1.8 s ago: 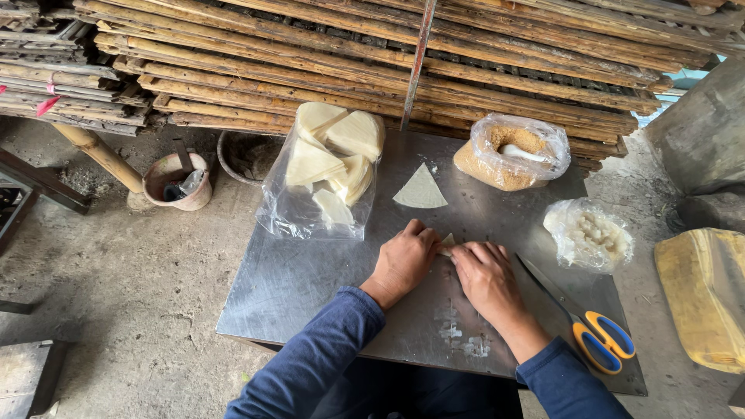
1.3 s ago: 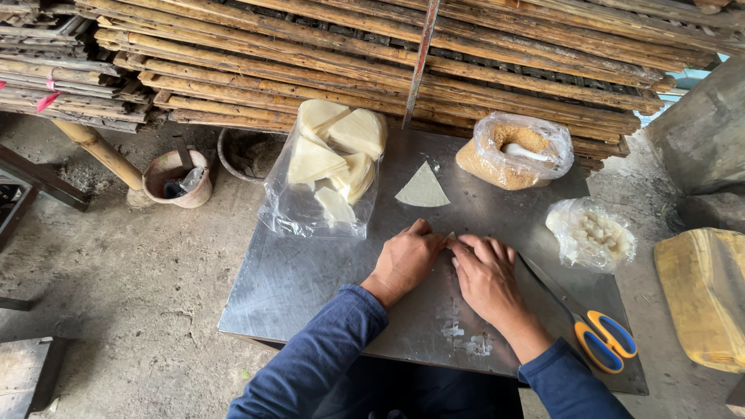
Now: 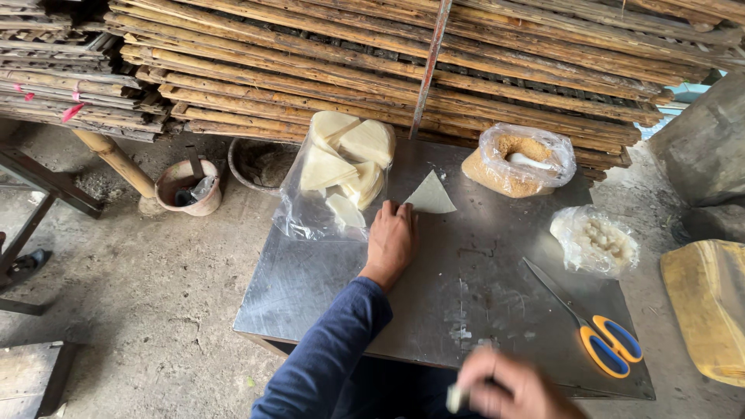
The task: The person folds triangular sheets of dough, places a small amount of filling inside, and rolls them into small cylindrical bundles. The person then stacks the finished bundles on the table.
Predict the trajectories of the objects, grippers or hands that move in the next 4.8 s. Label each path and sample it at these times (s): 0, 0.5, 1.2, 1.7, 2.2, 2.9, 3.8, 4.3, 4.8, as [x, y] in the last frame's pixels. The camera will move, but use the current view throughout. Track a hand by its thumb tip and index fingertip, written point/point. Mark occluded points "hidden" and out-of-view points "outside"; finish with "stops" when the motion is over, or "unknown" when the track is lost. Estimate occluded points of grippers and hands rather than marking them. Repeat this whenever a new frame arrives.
triangular dough sheet: [431, 197] [435, 196] [462, 191] [437, 299] [436, 301] [434, 302] [433, 300] stops
white plastic spoon: [529, 161] [529, 161] [529, 161] [529, 161] [523, 161] [533, 158] [470, 267] [443, 306] [444, 303]
left hand: [416, 214]/[410, 208] [417, 197]/[410, 197] [451, 164]/[448, 162] [417, 294]/[413, 294] [417, 304]/[412, 298] [414, 304]/[408, 298] [410, 301]/[406, 293] [409, 296]/[406, 289] [408, 295]/[407, 288]
right hand: [477, 389]/[469, 378] [417, 360]/[415, 347] [432, 401]/[432, 384] [520, 391]/[510, 366] [532, 169]/[534, 159] [562, 163]/[556, 165] [509, 271]/[498, 268] [472, 333]/[469, 314] [472, 333]/[469, 314]

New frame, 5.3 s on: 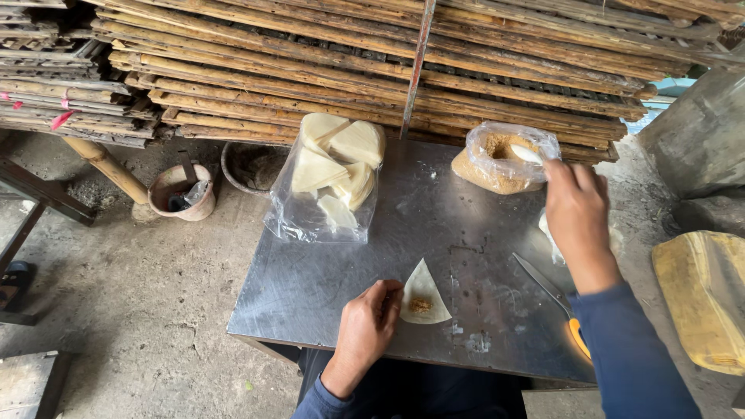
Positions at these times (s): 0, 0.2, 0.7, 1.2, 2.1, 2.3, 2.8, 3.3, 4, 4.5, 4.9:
triangular dough sheet: [423, 298] [424, 297] [422, 297] [443, 307] [446, 294] [447, 294] [446, 293] [447, 288] stops
white plastic spoon: [527, 155] [507, 155] stops
left hand: [398, 297]/[398, 286] [400, 299]/[401, 290] [403, 307]/[402, 296] [427, 317]/[428, 309] [440, 323]/[439, 313] [442, 324]/[444, 312] [440, 326]/[445, 308] [438, 312]/[445, 301] [440, 321]/[439, 306] [436, 304]/[437, 298] [435, 299]/[432, 291]
right hand: [549, 176]/[548, 164] [516, 173]/[517, 146] [452, 322]/[450, 313] [473, 328]/[468, 316] [454, 328]/[451, 315] [453, 334]/[453, 317] [455, 333]/[454, 316] [458, 310]/[455, 302] [449, 314]/[452, 306] [447, 310]/[450, 303] [446, 309]/[447, 300]

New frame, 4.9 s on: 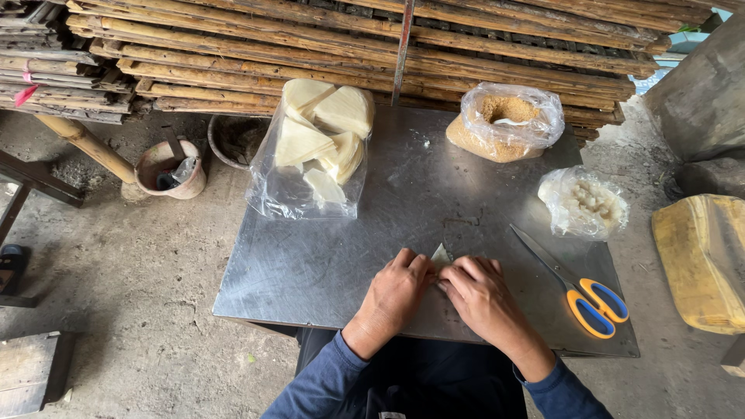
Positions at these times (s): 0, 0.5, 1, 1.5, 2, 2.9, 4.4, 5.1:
triangular dough sheet: [441, 260] [441, 258] [441, 257] [437, 238] [436, 235] hidden hidden hidden
torn dough sheet: [325, 187] [325, 187] [325, 187] [325, 187] [325, 187] [325, 187] [352, 262] [423, 278]
left hand: [429, 276]/[426, 269] [432, 272]/[426, 265] [430, 269]/[426, 263] [417, 252]/[418, 240] [418, 251]/[418, 240] [308, 218]/[301, 210] [340, 248]/[351, 245] [416, 282]/[412, 282]
right hand: [440, 287]/[441, 277] [444, 280]/[443, 270] [445, 273]/[445, 263] [429, 262]/[443, 211] [441, 244]/[444, 231] [421, 307]/[423, 289] [435, 407]/[422, 396] [435, 283]/[434, 281]

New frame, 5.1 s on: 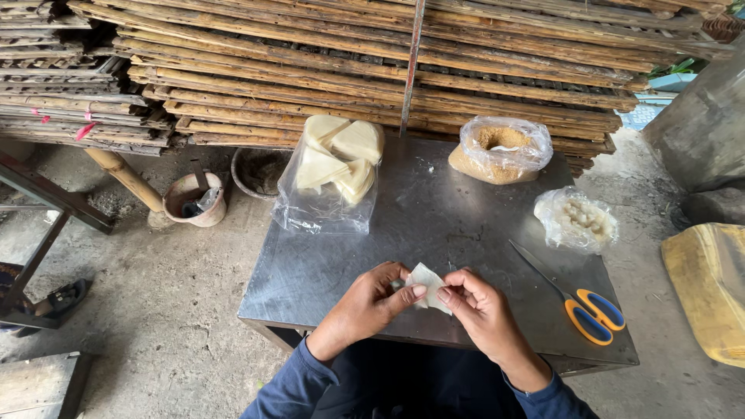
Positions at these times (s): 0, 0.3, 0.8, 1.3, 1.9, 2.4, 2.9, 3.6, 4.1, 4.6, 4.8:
torn dough sheet: [427, 289] [427, 297] [310, 275] [299, 277] stops
small stack of triangular dough sheets: hidden hidden hidden [320, 166] [320, 166] [326, 167] [327, 168] [325, 167] [319, 203] [405, 290] [416, 284]
left hand: [420, 289]/[418, 291] [418, 291]/[417, 292] [319, 290]/[316, 275] [316, 214]/[319, 202] [317, 175]/[316, 169] [336, 194]/[322, 175] [341, 186]/[324, 177] [333, 177]/[324, 175] [314, 210]/[309, 209] [375, 268]/[394, 265] [392, 269]/[409, 268]
right hand: [439, 294]/[438, 293] [440, 292]/[435, 289] [438, 301]/[428, 295] [445, 293]/[439, 286] [440, 298]/[437, 288] [440, 300]/[438, 289] [439, 301]/[437, 291] [438, 301]/[437, 291] [438, 301]/[437, 292] [448, 304]/[422, 289] [454, 297]/[436, 285]

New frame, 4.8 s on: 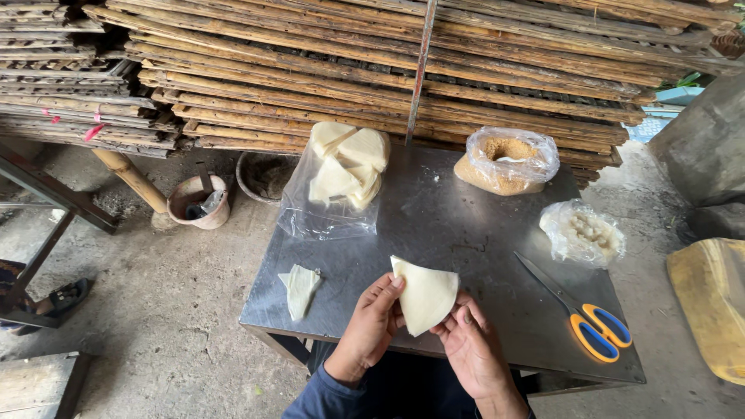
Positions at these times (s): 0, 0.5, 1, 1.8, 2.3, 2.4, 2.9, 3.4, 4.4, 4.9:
small stack of triangular dough sheets: [424, 294] [476, 268] [424, 301] [421, 304] [421, 303] [418, 305] [384, 289] [387, 275] [397, 283] [395, 293]
triangular dough sheet: hidden hidden hidden hidden [433, 310] [436, 300] [484, 245] [448, 259] [454, 266] [454, 266]
left hand: [400, 279]/[417, 278] [405, 292]/[419, 278] [397, 304]/[421, 297] [416, 316]/[428, 303] [411, 312]/[419, 294] [408, 308]/[416, 293] [366, 290]/[371, 275] [367, 278]/[371, 264] [378, 279]/[382, 267] [382, 282]/[385, 272]
right hand: [462, 309]/[444, 296] [459, 293]/[466, 280] [429, 327]/[429, 312] [438, 325]/[435, 322] [440, 308]/[436, 311] [448, 299]/[442, 302] [492, 237]/[488, 233] [446, 288]/[441, 276] [451, 301]/[449, 289] [465, 299]/[460, 289]

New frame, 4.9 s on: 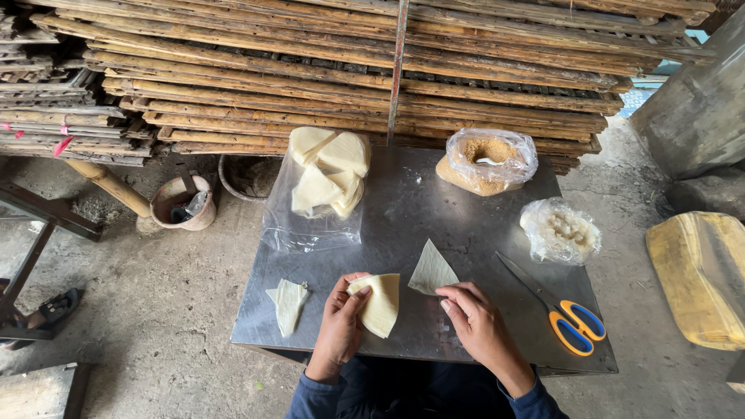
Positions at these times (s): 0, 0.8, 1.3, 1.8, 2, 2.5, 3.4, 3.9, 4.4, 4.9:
small stack of triangular dough sheets: [377, 303] [337, 300] [343, 306] [343, 306] [343, 306] [343, 306] [343, 306] [343, 306] [343, 306] [351, 301]
left hand: [365, 288]/[367, 278] [390, 302]/[379, 282] [405, 283]/[399, 277] [420, 298]/[420, 283] [425, 304]/[422, 284] [425, 305]/[422, 287] [425, 306]/[420, 286] [427, 307]/[423, 285] [426, 306]/[422, 285] [341, 296]/[326, 272]
right hand: [446, 301]/[441, 291] [592, 249]/[575, 227] [592, 253]/[571, 236] [472, 274]/[451, 253] [460, 274]/[431, 249] [463, 262]/[436, 238] [552, 254]/[542, 223] [561, 271]/[568, 250] [557, 288]/[581, 267] [450, 301]/[456, 265]

